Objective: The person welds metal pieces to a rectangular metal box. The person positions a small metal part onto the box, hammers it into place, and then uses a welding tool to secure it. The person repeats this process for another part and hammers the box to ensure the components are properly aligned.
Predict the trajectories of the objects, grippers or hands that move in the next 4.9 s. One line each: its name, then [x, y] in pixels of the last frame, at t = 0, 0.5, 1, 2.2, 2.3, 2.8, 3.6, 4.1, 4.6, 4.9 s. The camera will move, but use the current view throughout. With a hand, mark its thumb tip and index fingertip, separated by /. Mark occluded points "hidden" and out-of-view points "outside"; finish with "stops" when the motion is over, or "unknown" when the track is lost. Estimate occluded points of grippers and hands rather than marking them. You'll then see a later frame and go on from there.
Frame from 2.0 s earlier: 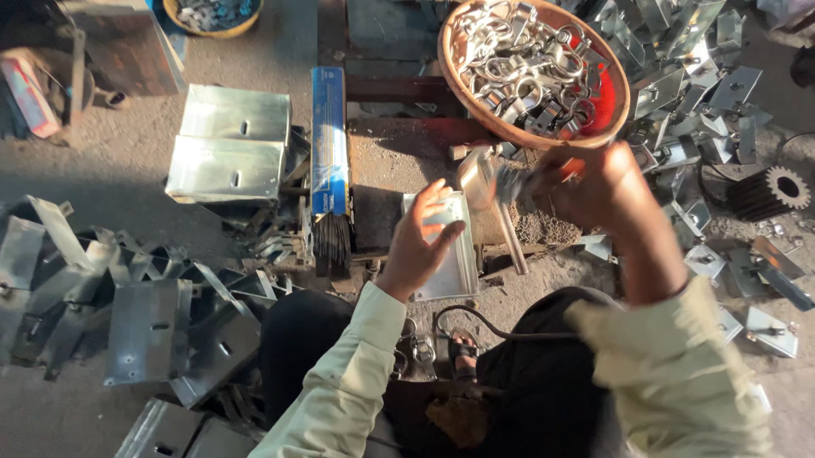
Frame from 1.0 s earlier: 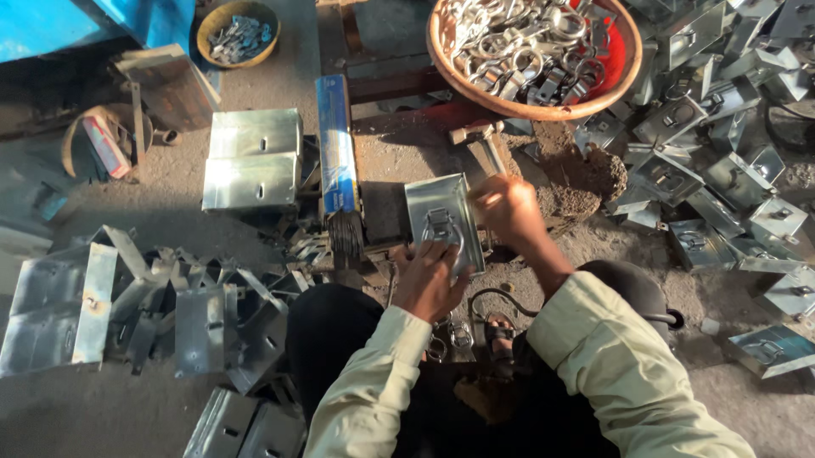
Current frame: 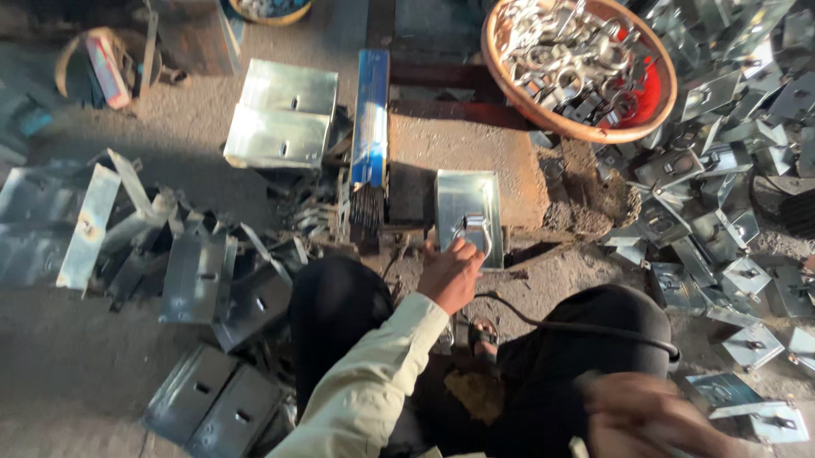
rectangular metal box: [469, 219] [472, 219] [475, 154] [452, 163] [449, 162] [454, 170] stops
metal-handled hammer: [579, 445] [526, 242] [534, 235] [522, 181] [516, 182] [533, 195] stops
red and black welding electrode holder: hidden hidden hidden hidden hidden hidden [739, 306] [523, 230] [491, 217] [496, 208]
small flat metal piece: hidden hidden hidden hidden hidden hidden [433, 156] [450, 168] [453, 159] [453, 162]
left hand: [476, 276]/[479, 263] [471, 274]/[474, 267] [468, 137]/[457, 145] [451, 114]/[442, 135] [451, 115]/[436, 136] [405, 200]/[396, 213] [427, 158]/[433, 149] [452, 164]/[456, 155] [452, 154]/[459, 148] [449, 166]/[458, 153]
right hand: [621, 396]/[593, 386] [531, 295]/[536, 275] [521, 283]/[543, 248] [524, 240]/[536, 201] [511, 227]/[523, 191] [685, 307]/[681, 304] [719, 325]/[708, 312] [540, 237]/[516, 231] [472, 239]/[506, 210] [468, 235]/[510, 212]

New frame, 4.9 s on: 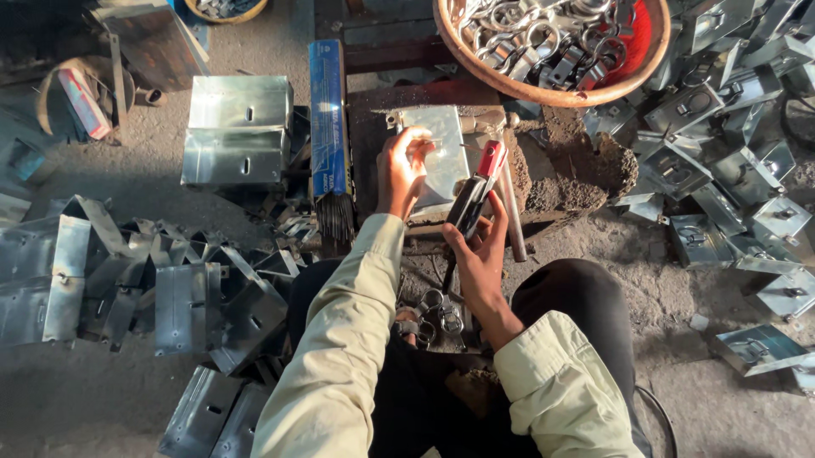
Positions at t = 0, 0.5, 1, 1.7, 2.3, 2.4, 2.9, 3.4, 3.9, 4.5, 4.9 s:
red and black welding electrode holder: [475, 193] [468, 192] [461, 196] [460, 195] [460, 195] [461, 192] [472, 186] [462, 188] [460, 188] [582, 179] [688, 294]
small flat metal piece: [424, 146] [426, 143] [428, 146] [425, 147] hidden hidden hidden [425, 146] [427, 145] [430, 144] [444, 142]
left hand: [421, 152]/[426, 136] [417, 144]/[425, 136] [417, 145]/[425, 137] [416, 145]/[424, 138] [418, 148]/[427, 139] [416, 150]/[426, 136] [420, 145]/[424, 138] [416, 144]/[423, 136] [411, 149]/[420, 132] [420, 138]/[423, 138] [456, 185]/[405, 166]
right hand: [446, 229]/[493, 194] [441, 229]/[483, 191] [435, 234]/[477, 191] [433, 234]/[475, 192] [432, 232]/[472, 188] [443, 249]/[474, 185] [442, 226]/[487, 185] [435, 231]/[475, 186] [432, 231]/[472, 187] [606, 200]/[571, 194] [718, 310]/[692, 286]

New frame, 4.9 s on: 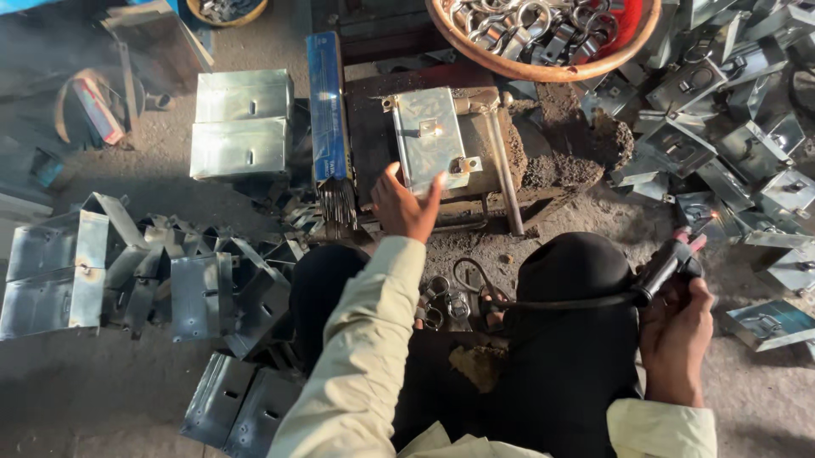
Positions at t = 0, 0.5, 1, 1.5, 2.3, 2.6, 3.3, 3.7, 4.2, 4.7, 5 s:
rectangular metal box: [429, 140] [422, 148] [396, 141] [446, 181] [422, 164] stops
metal ring latch: hidden hidden [388, 130] [442, 171] hidden hidden hidden hidden hidden hidden hidden
red and black welding electrode holder: [670, 265] hidden hidden hidden hidden [691, 207] [468, 188] [442, 192] stops
left hand: [442, 175]/[393, 160] [459, 188]/[389, 178] [342, 184]/[397, 174] [397, 219]/[457, 223] [392, 211]/[365, 137] [389, 211]/[362, 143] [358, 198]/[355, 196] [343, 192]/[338, 189] [317, 188]/[314, 185] stops
right hand: [699, 277]/[673, 256] [621, 298]/[621, 315] [620, 273]/[628, 253] [464, 161]/[470, 86] [630, 295]/[606, 296] [717, 230]/[693, 206] [441, 220]/[480, 183] [413, 239]/[451, 185] [410, 241]/[448, 187] [413, 241]/[449, 188] [419, 240]/[449, 186]

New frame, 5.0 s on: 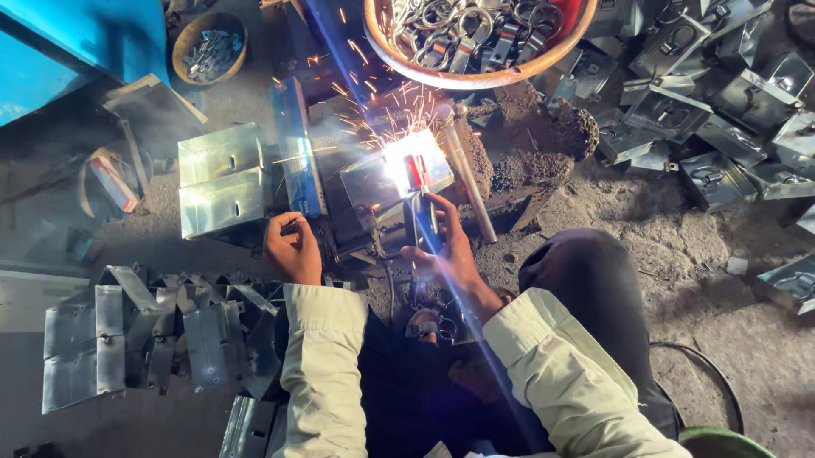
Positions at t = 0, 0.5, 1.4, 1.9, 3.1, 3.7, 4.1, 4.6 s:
rectangular metal box: [395, 177] [395, 177] [395, 177] [395, 177] [395, 177] [395, 177] [395, 177] [371, 164]
red and black welding electrode holder: [419, 206] [419, 206] [397, 219] [403, 218] [398, 214] [443, 169] [721, 188] hidden
left hand: [301, 219]/[299, 216] [299, 218]/[296, 216] [284, 229]/[280, 226] [286, 229]/[279, 224] [280, 231]/[275, 226] [312, 221]/[298, 209] [389, 232]/[331, 172] [382, 199]/[332, 169]
right hand: [403, 255]/[427, 196] [400, 250]/[426, 192] [423, 244]/[404, 215] [421, 237]/[410, 211] [418, 239]/[410, 208] [470, 210]/[484, 174] [784, 204]/[720, 209] [673, 290]/[649, 289]

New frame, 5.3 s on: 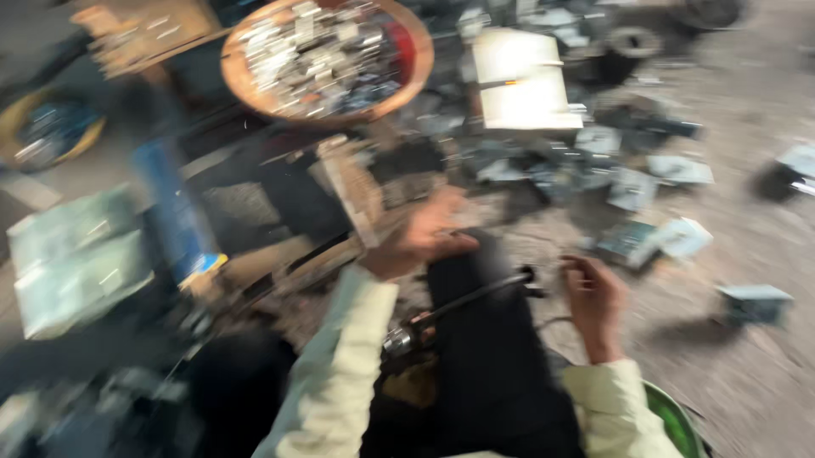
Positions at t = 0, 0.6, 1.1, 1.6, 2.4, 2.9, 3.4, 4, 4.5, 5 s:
rectangular metal box: outside outside [80, 456] [129, 306] [298, 253] [298, 252] [294, 256] [286, 257] [290, 260] [309, 254]
metal ring latch: hidden hidden hidden hidden hidden hidden hidden hidden [338, 105] [333, 265]
left hand: [463, 241]/[464, 190] outside [128, 451]/[118, 450] [129, 318]/[131, 309] [375, 281]/[335, 240] [371, 264]/[324, 235] [300, 246]/[277, 234] [279, 247]/[260, 233] [272, 242]/[258, 232] [317, 249]/[334, 255]
right hand: [573, 267]/[568, 257] [481, 230]/[477, 231] unknown

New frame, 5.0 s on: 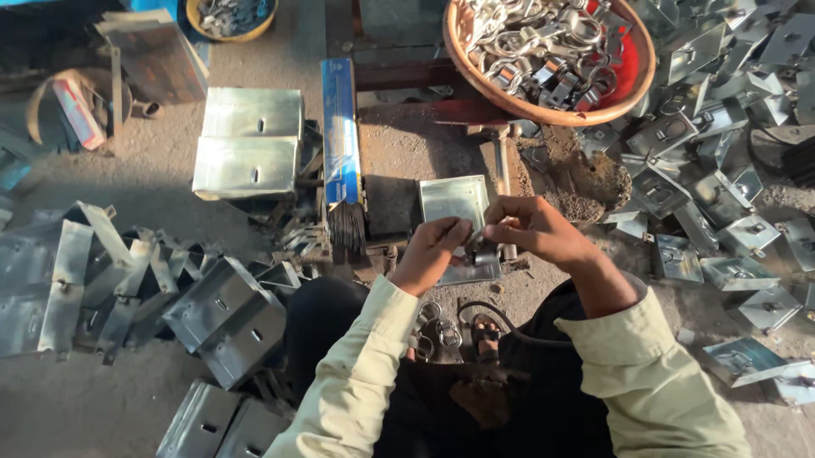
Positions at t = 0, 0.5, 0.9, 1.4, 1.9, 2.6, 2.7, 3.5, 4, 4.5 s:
metal-handled hammer: [502, 172] [502, 172] [502, 172] [499, 170] [561, 237] [544, 239] [501, 233] [524, 207] [513, 220] [464, 211]
rectangular metal box: [457, 224] [457, 224] [457, 224] [453, 216] [459, 219] [459, 218] [456, 221] [454, 223] [408, 155] [423, 159]
metal ring latch: [479, 247] [459, 213] [461, 225] [455, 229] [459, 230] [463, 227] [454, 230] [452, 234] hidden hidden
left hand: [470, 225]/[476, 236] [434, 199]/[440, 210] [459, 217]/[453, 217] [455, 273]/[462, 263] [465, 277]/[469, 255] [469, 270]/[474, 251] [463, 283]/[468, 260] [477, 275]/[464, 262] [392, 104]/[386, 126] [418, 111]/[411, 140]
right hand: [487, 235]/[486, 233] [471, 244]/[472, 218] [462, 230]/[464, 220] [496, 219]/[514, 213] [533, 323]/[531, 302] [520, 289]/[522, 276] [521, 276]/[518, 267] [524, 255]/[532, 223] [527, 266]/[528, 238] [486, 264]/[481, 240]

